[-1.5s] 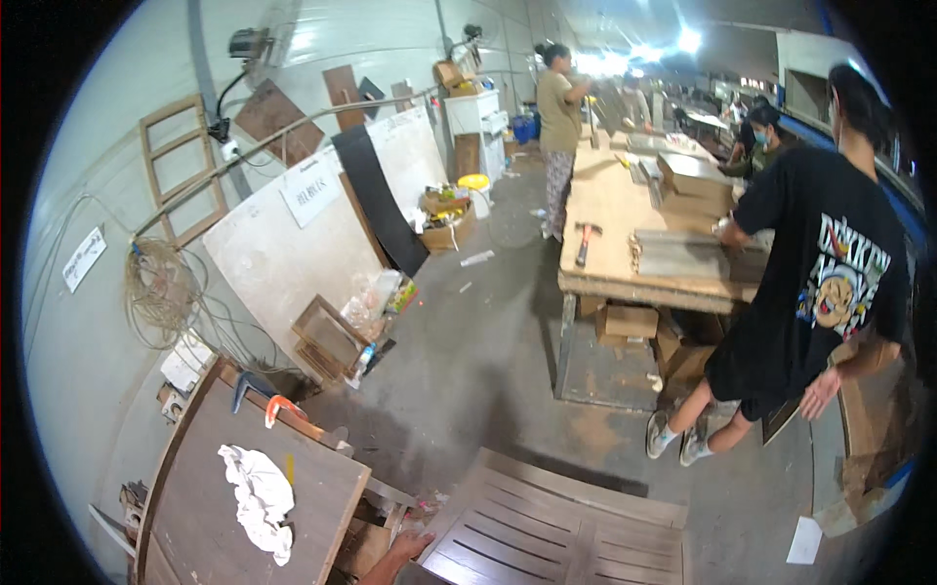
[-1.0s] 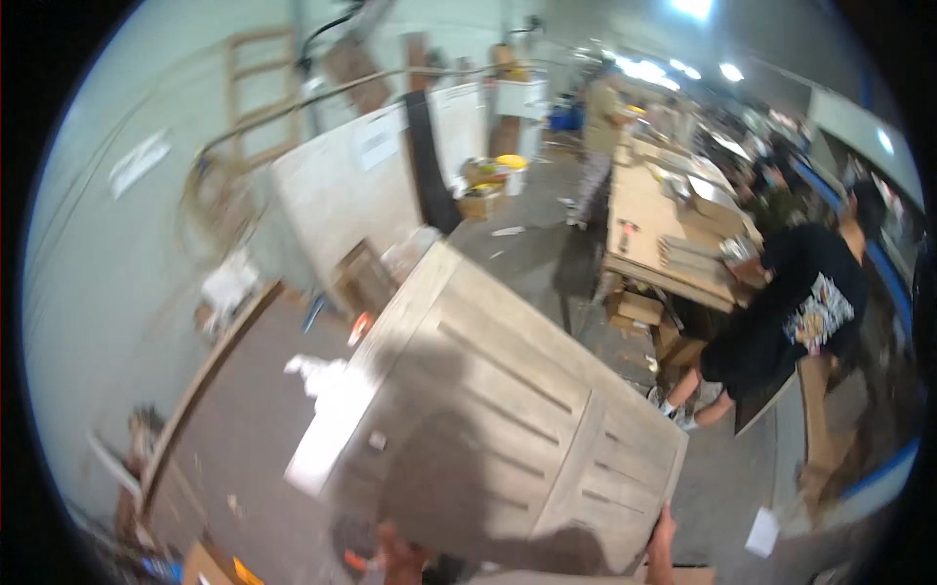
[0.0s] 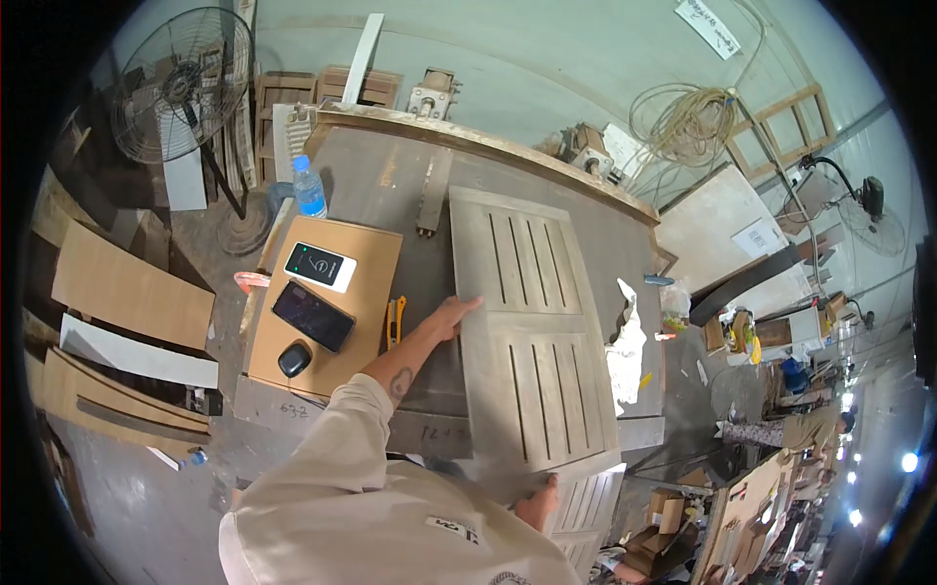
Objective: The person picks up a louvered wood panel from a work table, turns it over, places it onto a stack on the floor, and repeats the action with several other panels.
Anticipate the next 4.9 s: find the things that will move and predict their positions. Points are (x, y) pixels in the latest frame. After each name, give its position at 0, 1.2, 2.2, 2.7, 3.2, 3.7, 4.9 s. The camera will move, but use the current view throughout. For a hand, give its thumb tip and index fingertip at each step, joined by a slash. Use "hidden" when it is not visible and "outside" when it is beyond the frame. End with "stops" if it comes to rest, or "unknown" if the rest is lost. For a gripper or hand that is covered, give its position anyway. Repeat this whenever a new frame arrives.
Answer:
louvered wood panel: (530, 325) (510, 274) (509, 279) (505, 273) stops
left hand: (486, 305)/(482, 305) (449, 326)/(440, 303) (446, 343)/(434, 320) (443, 348)/(433, 323) (459, 235)/(433, 213) (458, 228)/(430, 210) (457, 230)/(439, 211)
right hand: (559, 479)/(547, 476) (554, 389)/(578, 378) (548, 384)/(572, 372) (549, 385)/(572, 373) (550, 265)/(571, 260) stops

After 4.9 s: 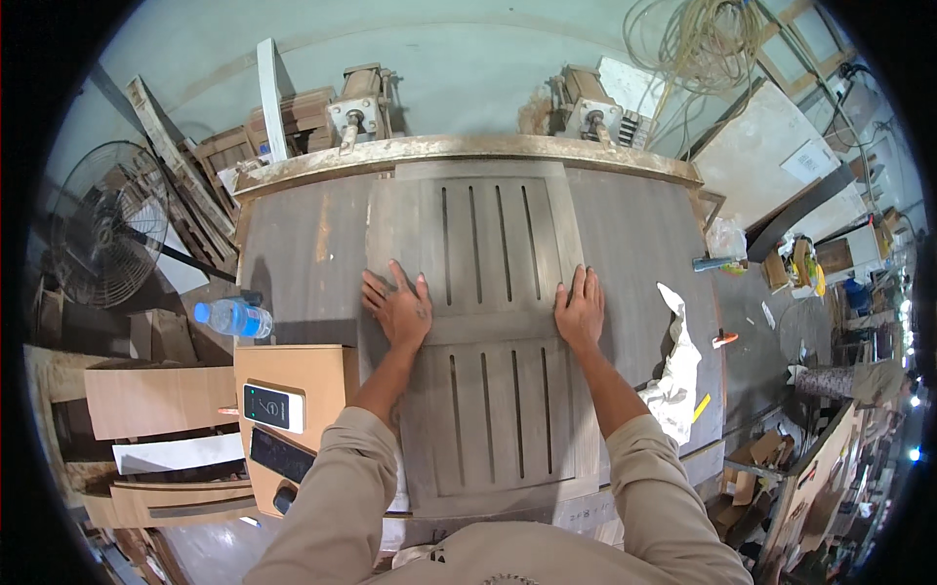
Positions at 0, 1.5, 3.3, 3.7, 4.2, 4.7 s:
louvered wood panel: (490, 328) (488, 340) outside (582, 489) (608, 435) (615, 397)
left hand: (419, 281)/(390, 263) (419, 328)/(391, 303) outside (437, 516)/(445, 524) (451, 495)/(451, 507) (499, 465)/(498, 457)
right hand: (564, 289)/(585, 269) (569, 285)/(586, 264) (501, 545)/(501, 520) outside/(660, 530) (655, 566)/(665, 523) (632, 577)/(648, 547)

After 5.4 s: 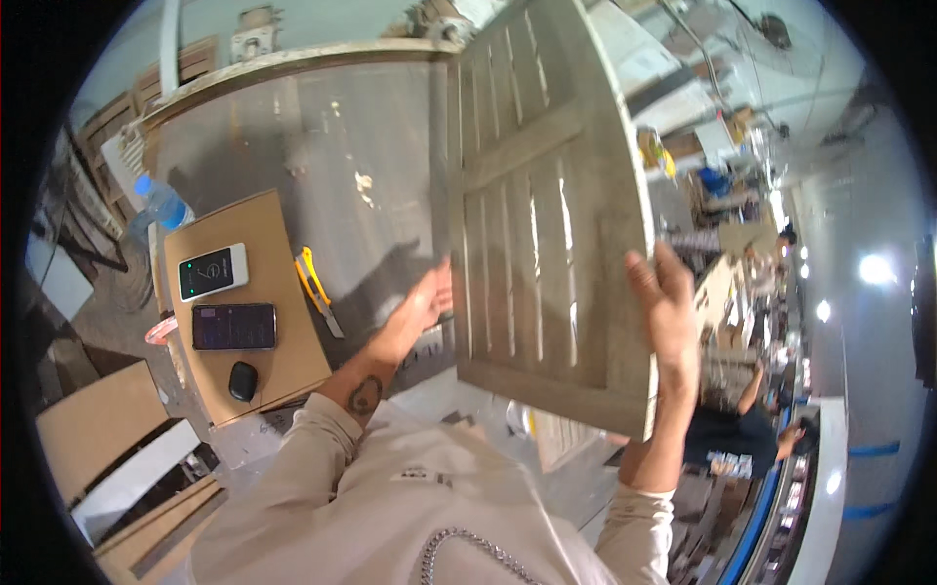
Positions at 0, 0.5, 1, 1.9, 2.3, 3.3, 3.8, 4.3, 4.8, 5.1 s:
louvered wood panel: (534, 183) (737, 403) outside outside outside outside hidden hidden hidden hidden
louvered wood panel: (565, 442) (565, 442) (565, 442) (565, 442) (565, 442) (565, 442) (575, 377) (590, 390) (617, 404) (655, 381)
left hand: (443, 259)/(452, 275) (633, 316)/(635, 297) (529, 523)/(508, 515) (464, 531)/(464, 513) (443, 531)/(448, 508) (398, 391)/(385, 393) (363, 421)/(355, 421) (409, 397)/(402, 398) (557, 346)/(546, 347) (575, 342)/(555, 334)
right hand: (633, 258)/(629, 243) (701, 574)/(697, 570) outside (369, 580)/outside (361, 566)/(347, 568) (504, 432)/(502, 450) (523, 381)/(506, 386) (540, 422)/(530, 416) (614, 430)/(614, 425) (681, 414)/(674, 408)

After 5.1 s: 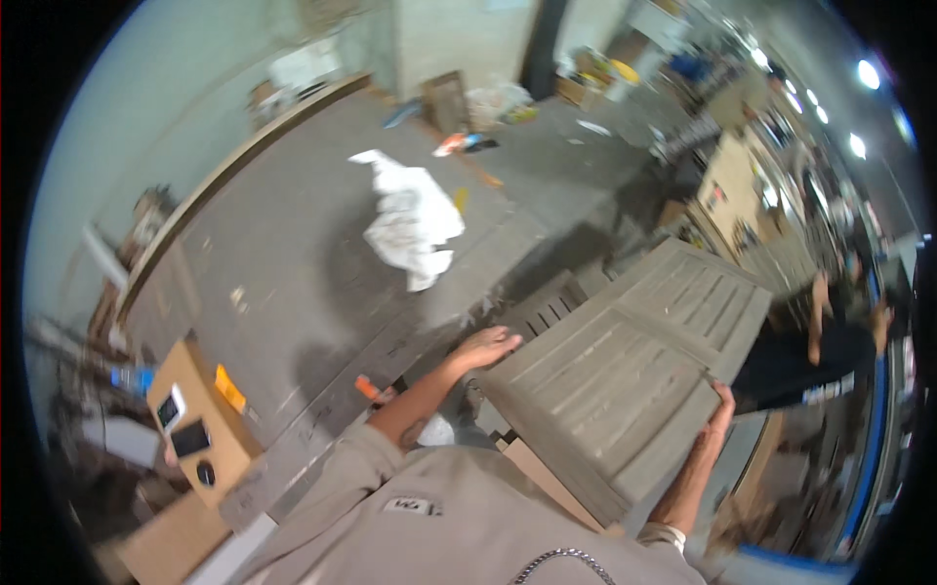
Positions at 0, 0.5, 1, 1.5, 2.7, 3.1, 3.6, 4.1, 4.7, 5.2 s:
louvered wood panel: (644, 358) (432, 239) (258, 266) (258, 262) (288, 256) (289, 257) (289, 249) (280, 269) (271, 269) (269, 271)
left hand: (517, 342)/(505, 335) (340, 350)/(352, 360) (253, 358)/(265, 381) (273, 356)/(250, 355) (252, 322)/(236, 318) (251, 322)/(234, 318) (255, 319)/(238, 315) (225, 282)/(204, 288) (220, 275)/(195, 285) (219, 280)/(196, 292)
right hand: (715, 383)/(705, 375) (539, 228)/(529, 223) (348, 247)/(382, 239) (345, 260)/(354, 229) (334, 234)/(349, 210) (339, 230)/(349, 209) (344, 226)/(352, 206) (297, 204)/(309, 185) stops

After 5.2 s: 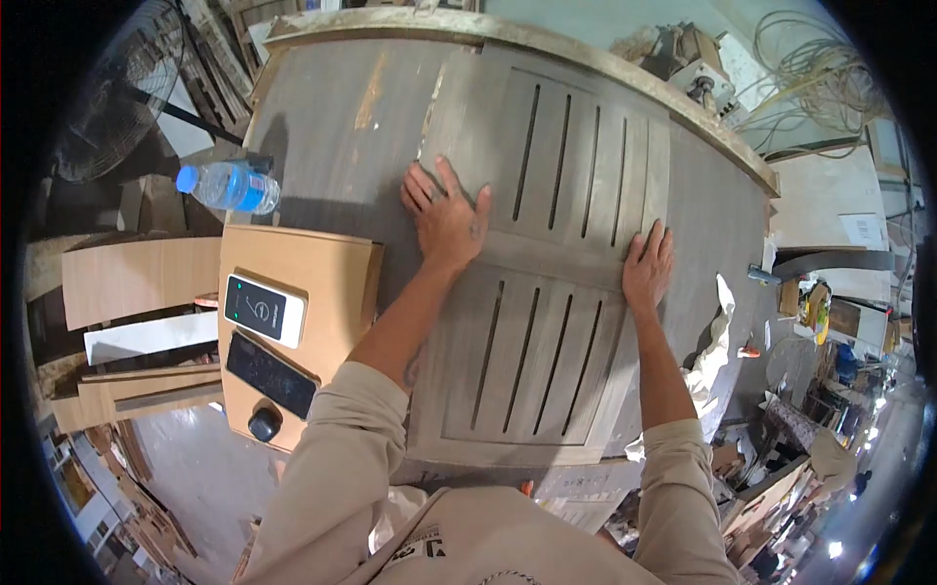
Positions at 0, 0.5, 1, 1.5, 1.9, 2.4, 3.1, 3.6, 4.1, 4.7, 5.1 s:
louvered wood panel: (553, 260) (554, 260) (555, 260) (563, 267) (571, 274) (562, 336) (607, 456) (667, 416) (751, 491) outside outside
left hand: (488, 189)/(439, 159) (484, 187)/(441, 155) (488, 186)/(444, 157) (464, 215)/(426, 174) (459, 387)/(414, 355) (419, 408)/(396, 400) (596, 578)/(575, 550) (536, 392)/(530, 392) (568, 467)/(573, 436) outside outside
right hand: (643, 237)/(664, 223) (642, 236)/(663, 222) (643, 235)/(663, 222) (636, 229)/(658, 216) (595, 377)/(623, 362) (610, 431)/(626, 414) outside/(616, 552) outside/(680, 545) outside outside outside

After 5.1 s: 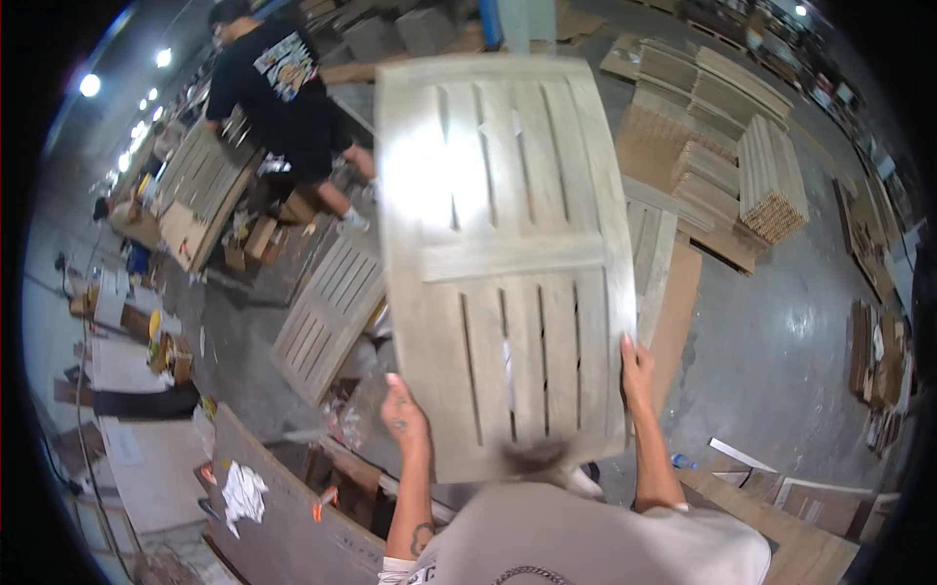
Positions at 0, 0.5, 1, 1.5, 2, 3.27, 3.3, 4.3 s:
louvered wood panel: (509, 260) (609, 296) (598, 289) (595, 294) (577, 301) (507, 246) (507, 246) hidden
louvered wood panel: (334, 310) (334, 310) (334, 310) (334, 310) (334, 310) (303, 304) (301, 308) (274, 299)
left hand: (391, 379)/(414, 388) (500, 324)/(492, 343) (493, 364)/(477, 364) (487, 371)/(475, 365) (474, 391)/(473, 387) (381, 500)/(390, 500) (382, 504)/(391, 504) (353, 456)/(359, 451)
right hand: (624, 339)/(620, 346) (648, 384)/(646, 398) (615, 404)/(636, 395) (608, 405)/(632, 395) (616, 398)/(634, 393) (356, 356)/(366, 363) (352, 357)/(363, 364) (324, 295)/(324, 290)

